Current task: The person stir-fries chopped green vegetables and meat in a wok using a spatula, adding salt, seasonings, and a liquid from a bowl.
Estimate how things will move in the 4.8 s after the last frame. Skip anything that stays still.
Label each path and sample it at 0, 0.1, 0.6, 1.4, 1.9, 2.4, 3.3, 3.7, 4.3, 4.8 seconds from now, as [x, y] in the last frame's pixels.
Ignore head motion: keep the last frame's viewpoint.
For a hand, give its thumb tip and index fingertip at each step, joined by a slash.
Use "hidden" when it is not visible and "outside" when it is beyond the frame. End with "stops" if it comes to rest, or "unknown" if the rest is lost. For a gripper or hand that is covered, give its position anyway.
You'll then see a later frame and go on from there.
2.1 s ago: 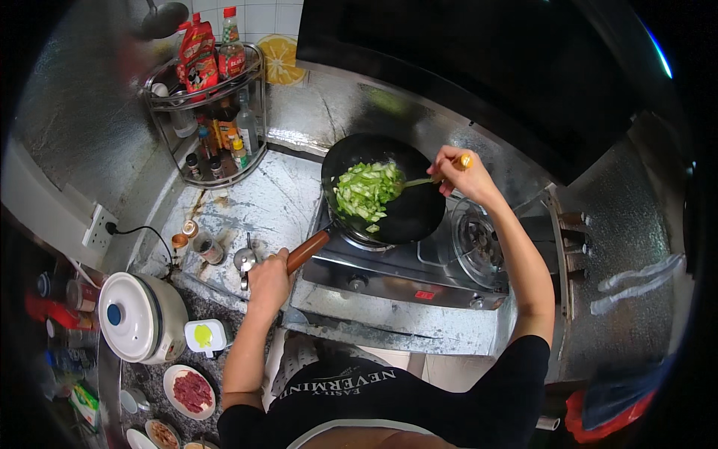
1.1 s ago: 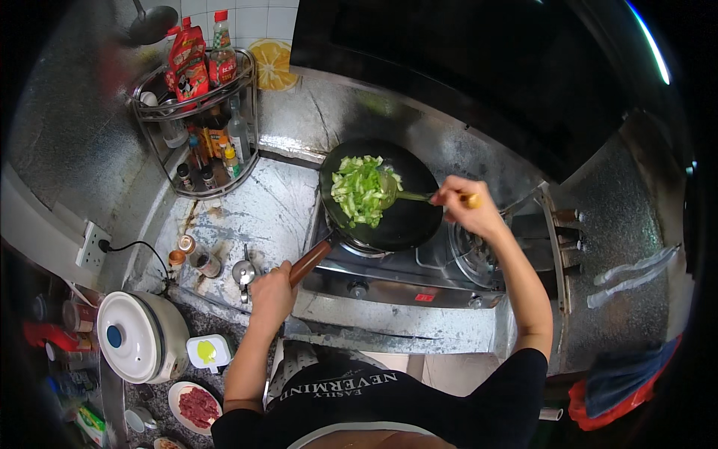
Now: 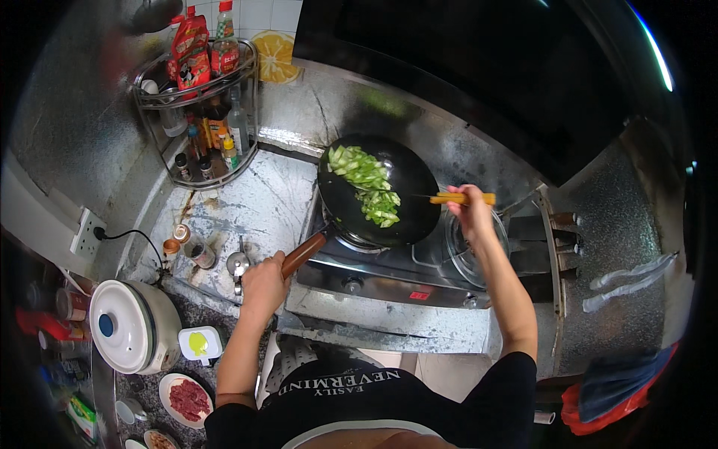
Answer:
metal spatula with yellow handle: [424, 198] [447, 204] [431, 189] [468, 211] [461, 191] [391, 240] [441, 182] [398, 190] [417, 213] [447, 180]
right hand: [469, 187]/[461, 189] [494, 186]/[487, 192] [464, 174]/[459, 185] [508, 164]/[501, 176] [483, 162]/[483, 172] [417, 296]/[409, 291] [473, 162]/[471, 165] [416, 210]/[413, 207] [435, 239]/[438, 235] [491, 154]/[484, 159]

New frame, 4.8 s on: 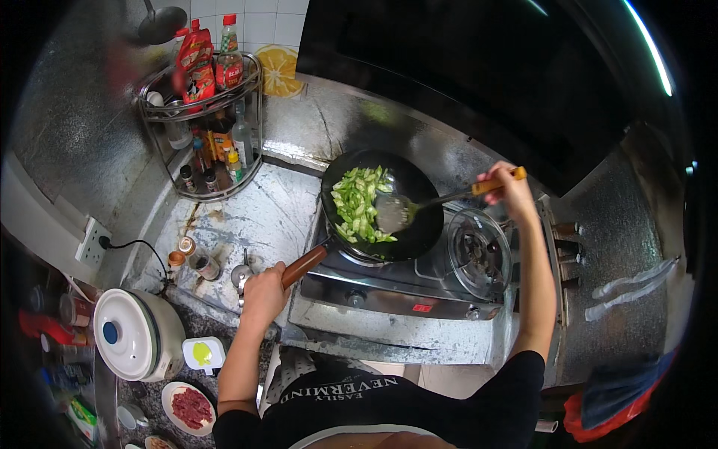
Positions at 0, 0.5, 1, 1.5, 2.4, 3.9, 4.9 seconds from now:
metal spatula with yellow handle: [454, 195] [406, 219] [412, 253] [431, 271] [424, 215] [423, 226] [423, 226]
seasoning box with white and green lid: [204, 354] [204, 354] [204, 354] [204, 354] [204, 354] [242, 357] [295, 341]
left hand: [285, 290]/[282, 275] [287, 287]/[282, 275] [289, 286]/[284, 274] [283, 287]/[279, 274] [280, 284]/[270, 271] [243, 376]/[256, 382] [287, 367]/[283, 352]
right hand: [498, 169]/[491, 175] [419, 247]/[424, 245] [429, 301]/[429, 297] [454, 332]/[453, 327] [440, 255]/[438, 253] [400, 307]/[397, 308] [341, 335]/[337, 335]

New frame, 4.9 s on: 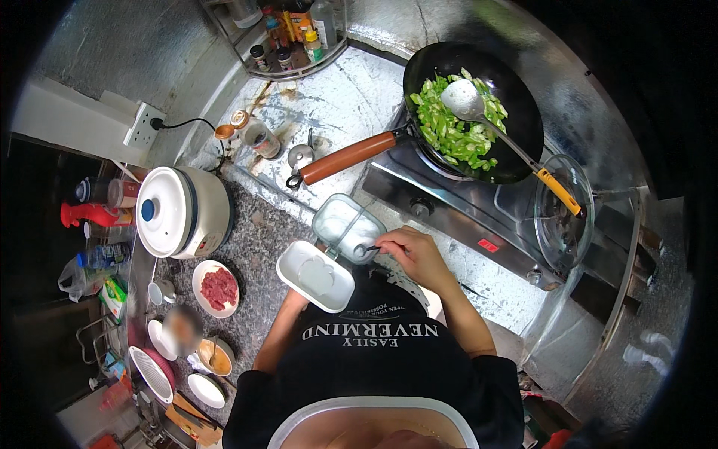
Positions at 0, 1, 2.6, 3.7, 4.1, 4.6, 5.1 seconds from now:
metal spatula with yellow handle: [516, 147] [516, 147] [563, 143] [566, 158] [557, 164] [559, 134] [537, 155]
seasoning box with white and green lid: [340, 238] [352, 222] [252, 228] stops
small seasoning spoon: [366, 249] [507, 138] hidden hidden hidden hidden hidden
small white bowl for cooked meat: [183, 328] [183, 328] [183, 328] [183, 328] [177, 328] [161, 323] [418, 113]
left hand: [323, 265]/[325, 247] [331, 253]/[332, 234] [259, 246]/[265, 247] [191, 336]/[189, 333] [182, 336]/[184, 330] [167, 342]/[167, 320] [355, 125]/[350, 109]
right hand: [386, 246]/[381, 243] [541, 154]/[530, 149] [630, 103]/[618, 101] [611, 140]/[597, 130] [626, 146]/[614, 151] [612, 126]/[602, 128] [572, 170]/[561, 177]

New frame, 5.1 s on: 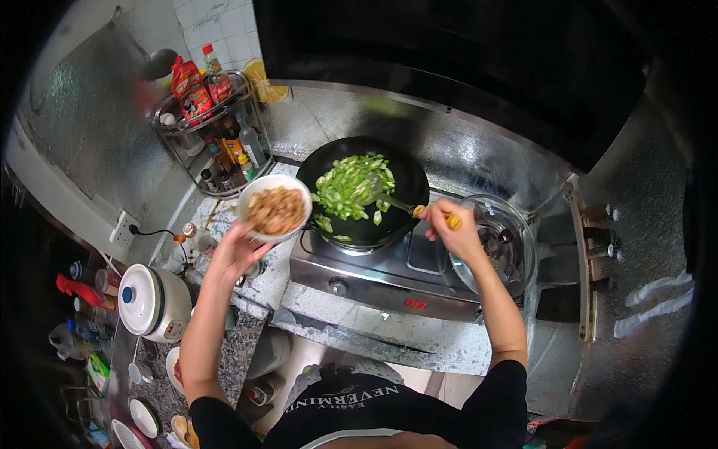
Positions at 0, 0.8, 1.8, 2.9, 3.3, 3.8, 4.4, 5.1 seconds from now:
metal spatula with yellow handle: [403, 205] [409, 221] [402, 203] [400, 199] [371, 210] [419, 190] [421, 192] [369, 180]
small white bowl for cooked meat: [275, 208] [359, 167] [286, 178] [167, 406] [165, 406] [150, 396] stops
left hand: [249, 226]/[252, 216] [348, 185]/[370, 174] [263, 203]/[276, 198] [175, 420]/[176, 418] [166, 419]/[168, 420] [252, 283]/[246, 268] [267, 265]/[260, 256] [264, 264]/[263, 256]
right hand: [441, 201]/[434, 213] [447, 220]/[435, 228] [430, 225]/[429, 228] [453, 169]/[447, 177] [426, 185]/[421, 204] [455, 129]/[463, 156] [448, 130]/[447, 150] [408, 158]/[408, 178]

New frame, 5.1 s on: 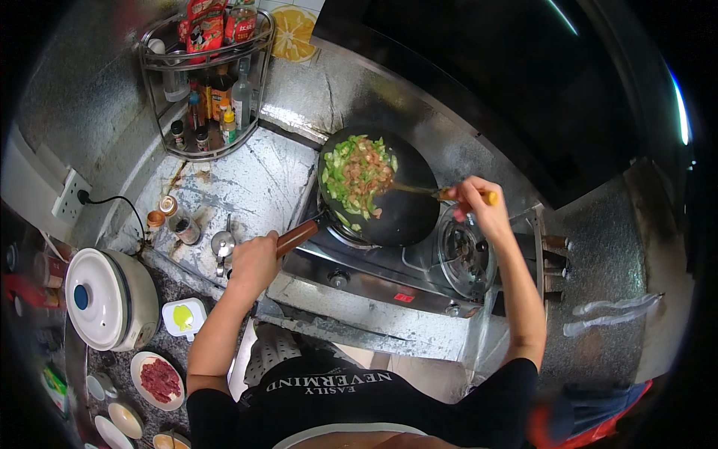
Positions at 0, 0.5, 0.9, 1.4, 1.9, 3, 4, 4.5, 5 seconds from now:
metal spatula with yellow handle: [426, 191] [429, 197] [436, 189] [422, 208] [424, 165] [443, 190] [416, 227] [447, 190] [395, 221]
right hand: [473, 184]/[466, 200] [490, 190]/[483, 197] [475, 178]/[468, 193] [474, 211]/[465, 218] [450, 192]/[447, 198] [489, 184]/[480, 187] [446, 276]/[445, 270] [495, 184]/[489, 189] [427, 283]/[425, 275]

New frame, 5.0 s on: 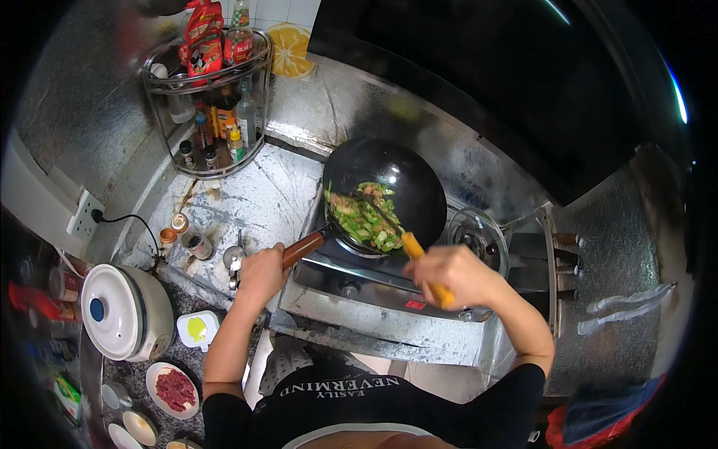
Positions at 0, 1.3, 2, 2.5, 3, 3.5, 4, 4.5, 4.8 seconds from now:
metal spatula with yellow handle: [396, 229] [470, 218] [434, 195] [431, 203] [415, 173] [406, 282] [398, 252] [408, 237] [415, 238]
right hand: [431, 288]/[429, 280] [507, 160]/[504, 185] [473, 179]/[466, 193] [489, 187]/[479, 198] [430, 192]/[429, 197] [439, 358]/[437, 352] [412, 316]/[413, 311] [411, 293]/[413, 288] [404, 294]/[406, 286]

